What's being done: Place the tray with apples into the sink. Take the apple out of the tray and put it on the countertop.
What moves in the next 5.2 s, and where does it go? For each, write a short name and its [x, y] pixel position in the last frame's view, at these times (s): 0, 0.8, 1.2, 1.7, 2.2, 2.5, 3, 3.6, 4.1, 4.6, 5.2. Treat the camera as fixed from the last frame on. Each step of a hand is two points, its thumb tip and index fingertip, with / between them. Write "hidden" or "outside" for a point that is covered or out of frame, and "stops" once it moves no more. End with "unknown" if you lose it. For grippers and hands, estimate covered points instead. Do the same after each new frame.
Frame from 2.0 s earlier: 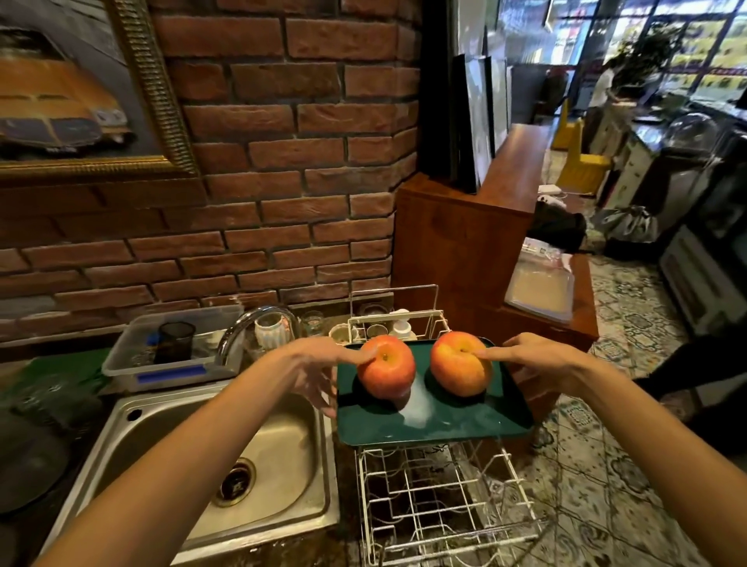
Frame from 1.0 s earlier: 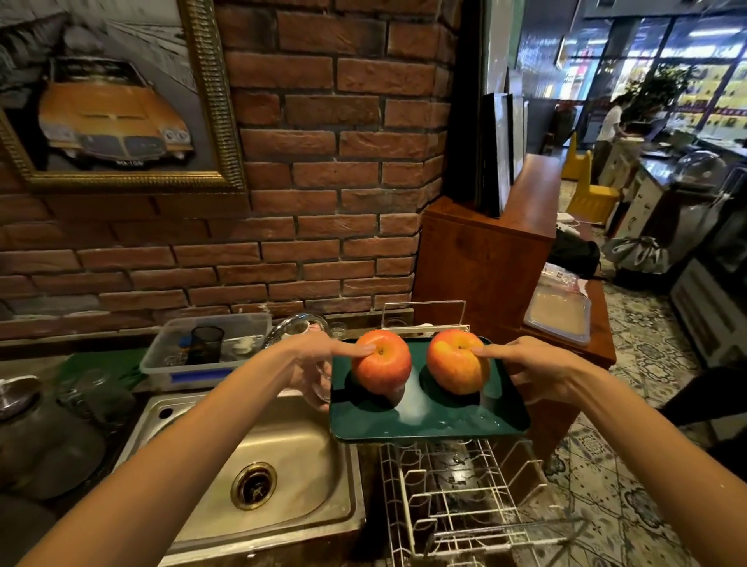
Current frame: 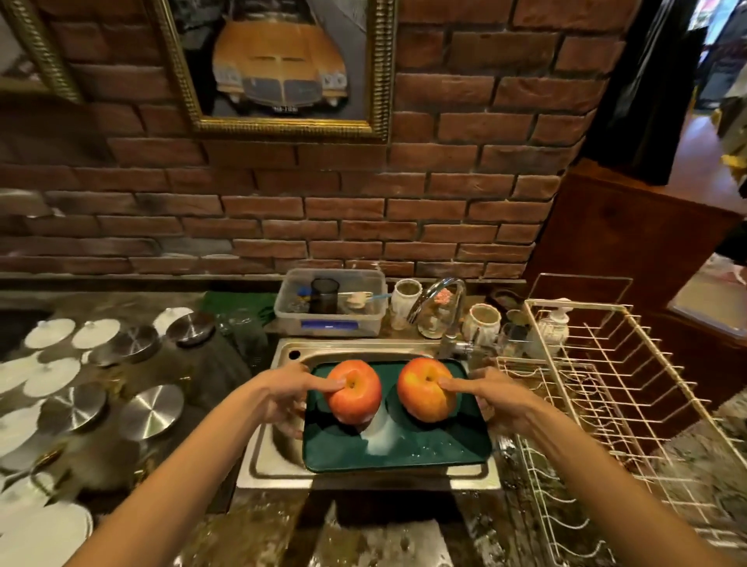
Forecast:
dark green tray: [397, 419] [368, 413] [369, 417] [369, 426] stops
red apple: [353, 390] [338, 400] [343, 405] [345, 414] [345, 411] [344, 411] [348, 414] [346, 406] [335, 379] [286, 377] [181, 518]
red and yellow apple: [427, 389] [390, 396] [390, 405] [390, 414] [389, 416] [386, 410] [385, 418] [387, 412] [392, 380] [359, 367] [278, 453]
left hand: [351, 391]/[325, 383] [336, 396]/[314, 386] [341, 403]/[320, 392] [344, 412]/[325, 399] [344, 416]/[336, 395] [339, 408]/[322, 392] [360, 434]/[347, 396] [361, 423]/[342, 392] [349, 398]/[326, 362] [311, 398]/[281, 353] [231, 526]/[168, 482]
right hand: [436, 385]/[461, 377] [395, 396]/[420, 383] [396, 406]/[420, 391] [395, 414]/[416, 400] [396, 417]/[412, 403] [393, 407]/[408, 386] [374, 435]/[379, 396] [379, 427]/[386, 392] [374, 394]/[397, 359] [339, 389]/[357, 343] [260, 502]/[270, 424]

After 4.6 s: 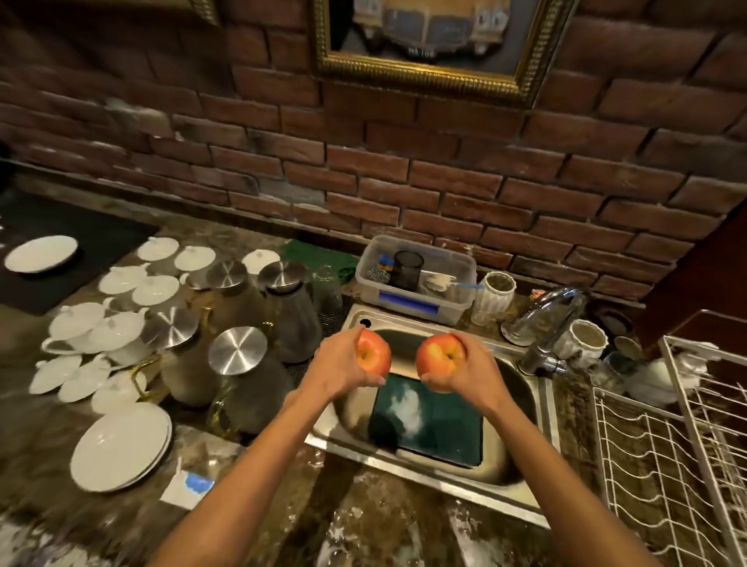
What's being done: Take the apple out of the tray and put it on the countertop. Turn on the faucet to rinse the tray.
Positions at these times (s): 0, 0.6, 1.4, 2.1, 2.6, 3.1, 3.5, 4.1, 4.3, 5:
red apple: [370, 354] [252, 472] [238, 532] [238, 526] [239, 536] [239, 536] hidden hidden hidden hidden
red and yellow apple: [441, 359] [345, 428] [321, 492] [318, 495] [321, 497] [321, 497] [321, 497] hidden hidden hidden
left hand: [390, 382]/[363, 324] [293, 491]/[240, 425] [281, 545]/[235, 481] [279, 531]/[234, 481] [285, 423]/[266, 395] [390, 358]/[377, 326] [411, 364]/[398, 336] [409, 376]/[399, 352] [405, 379]/[398, 356] [397, 382]/[387, 366]
right hand: [419, 380]/[445, 333] [325, 477]/[344, 398] [295, 541]/[312, 464] [290, 538]/[310, 458] [325, 425]/[345, 378] [475, 368]/[495, 342] [516, 368]/[535, 357] [568, 352]/[575, 355] [561, 350]/[556, 358] [563, 355]/[554, 363]

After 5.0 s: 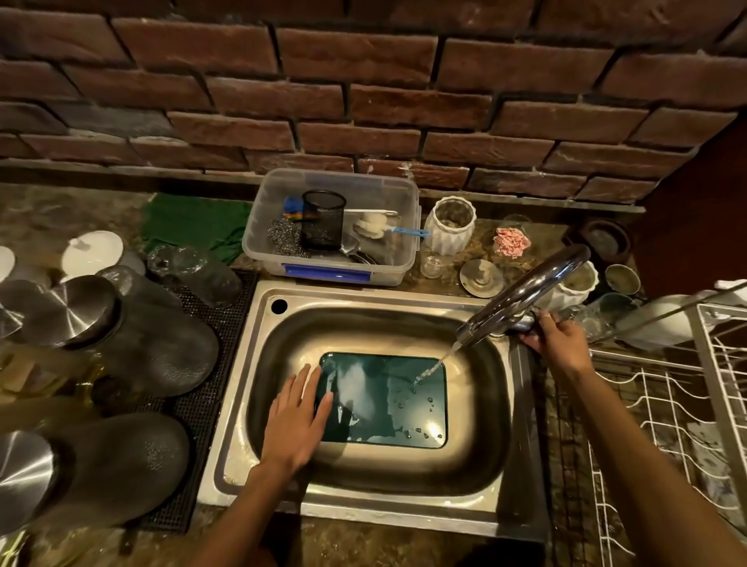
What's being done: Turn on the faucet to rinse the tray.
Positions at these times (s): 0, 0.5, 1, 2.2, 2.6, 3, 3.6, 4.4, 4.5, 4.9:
dark green tray: [381, 400] [381, 400] [379, 402] [387, 409] [380, 384] [406, 392] [379, 381] [395, 391] [393, 389] [395, 381]
left hand: [328, 394]/[317, 365] [316, 401]/[309, 397] [310, 412]/[317, 407] [299, 392]/[292, 396] [286, 382]/[302, 381] [314, 412]/[325, 402] [293, 374]/[307, 365] [305, 383]/[314, 384] [310, 374]/[319, 369] [311, 381]/[321, 384]
right hand: [543, 313]/[531, 320] [458, 382]/[456, 385] [445, 397]/[443, 394] [471, 420]/[455, 422] [468, 376]/[455, 362] [487, 362]/[477, 354] [449, 375]/[448, 364] [477, 389]/[467, 384] [467, 396]/[457, 393] [473, 365]/[463, 348]

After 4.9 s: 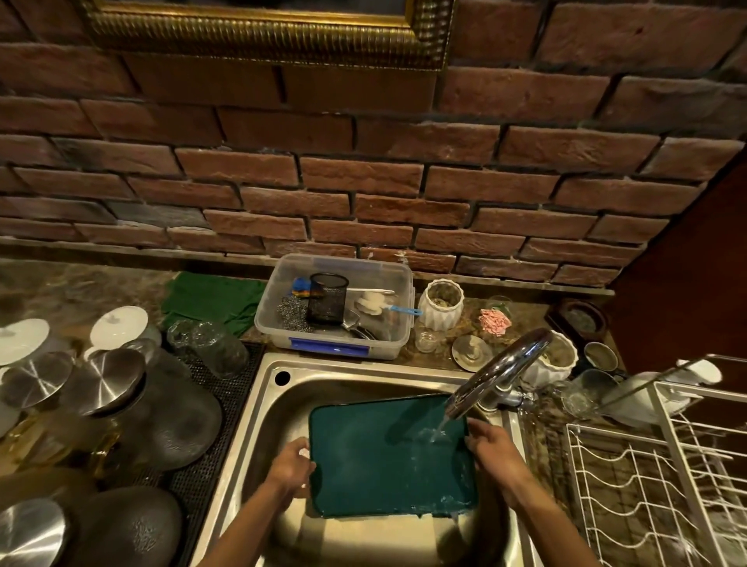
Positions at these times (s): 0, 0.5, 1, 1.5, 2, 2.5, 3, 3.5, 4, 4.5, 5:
dark green tray: [392, 457] [405, 482] [385, 459] [407, 477] [375, 464] [399, 469] [388, 464] [406, 468] [391, 478] [397, 469] [404, 470]
left hand: [310, 456]/[320, 459] [315, 485]/[327, 478] [304, 459]/[313, 444] [319, 488]/[334, 476] [300, 452]/[315, 438] [309, 496]/[326, 483] [313, 449]/[326, 440] [328, 471]/[334, 474] [317, 459]/[329, 451] [317, 461]/[335, 453] [320, 459]/[339, 449]
right hand: [467, 441]/[456, 423] [483, 466]/[468, 462] [463, 457]/[453, 438] [483, 446]/[469, 443] [454, 474]/[439, 461] [467, 438]/[458, 423] [467, 474]/[452, 467] [475, 441]/[461, 424] [477, 483]/[459, 465] [517, 423]/[542, 397] [523, 430]/[545, 390]

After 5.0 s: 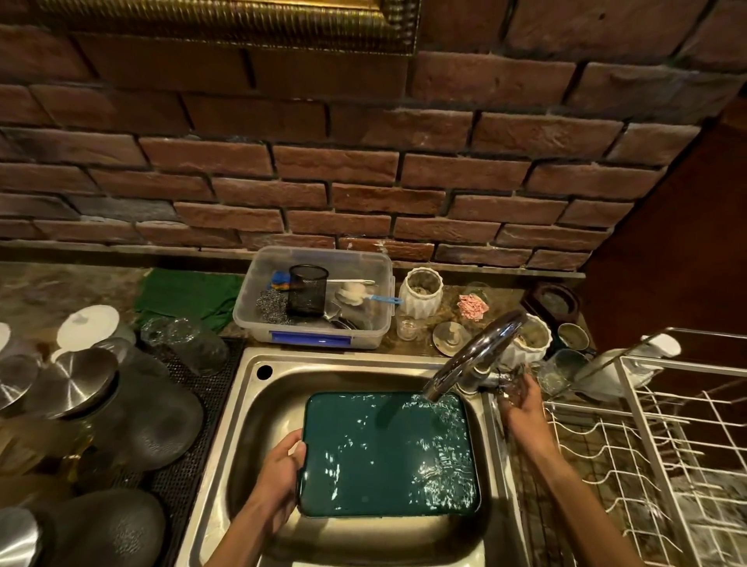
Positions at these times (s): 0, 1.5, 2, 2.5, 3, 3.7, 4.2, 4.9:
dark green tray: [388, 454] [383, 497] [380, 487] [385, 507] [388, 519] outside outside outside
chrome faucet handle: [511, 381] [496, 384] stops
left hand: [304, 448]/[323, 437] [298, 490]/[307, 504] [295, 487]/[305, 500] [293, 510]/[298, 513] [286, 528]/[287, 545] outside outside outside
right hand: [501, 408]/[521, 369] [464, 504]/[444, 498] [463, 485]/[443, 477] [469, 496]/[455, 494] [479, 517]/[466, 527] outside outside outside

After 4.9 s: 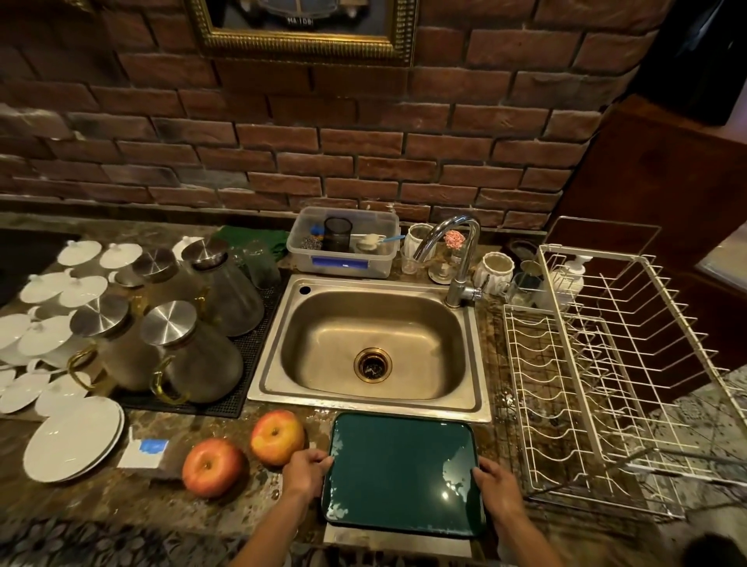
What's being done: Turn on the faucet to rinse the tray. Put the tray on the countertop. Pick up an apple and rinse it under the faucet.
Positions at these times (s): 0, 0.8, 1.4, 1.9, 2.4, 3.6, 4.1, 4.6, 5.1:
red and yellow apple: [278, 437] [278, 437] [289, 443] [295, 424] [354, 350] [396, 334] [403, 331] [410, 324] [406, 330]
chrome faucet handle: [474, 295] [474, 295] [474, 295] [474, 295] [474, 295] [475, 284] [474, 283] [469, 272] [469, 272]
left hand: [330, 463]/[334, 468] [235, 432]/[230, 414] [262, 455]/[278, 409] [264, 433]/[279, 396] [336, 330]/[342, 326] [389, 299]/[389, 302] [394, 299]/[397, 296] [402, 286]/[403, 283] [399, 288]/[407, 302]
right hand: [478, 472]/[477, 461] [398, 388]/[405, 368] [274, 458]/[282, 403] [279, 441]/[285, 390] [340, 362]/[354, 315] [483, 279]/[479, 286] [481, 285]/[478, 292] [420, 285]/[410, 283] [391, 301]/[394, 283]

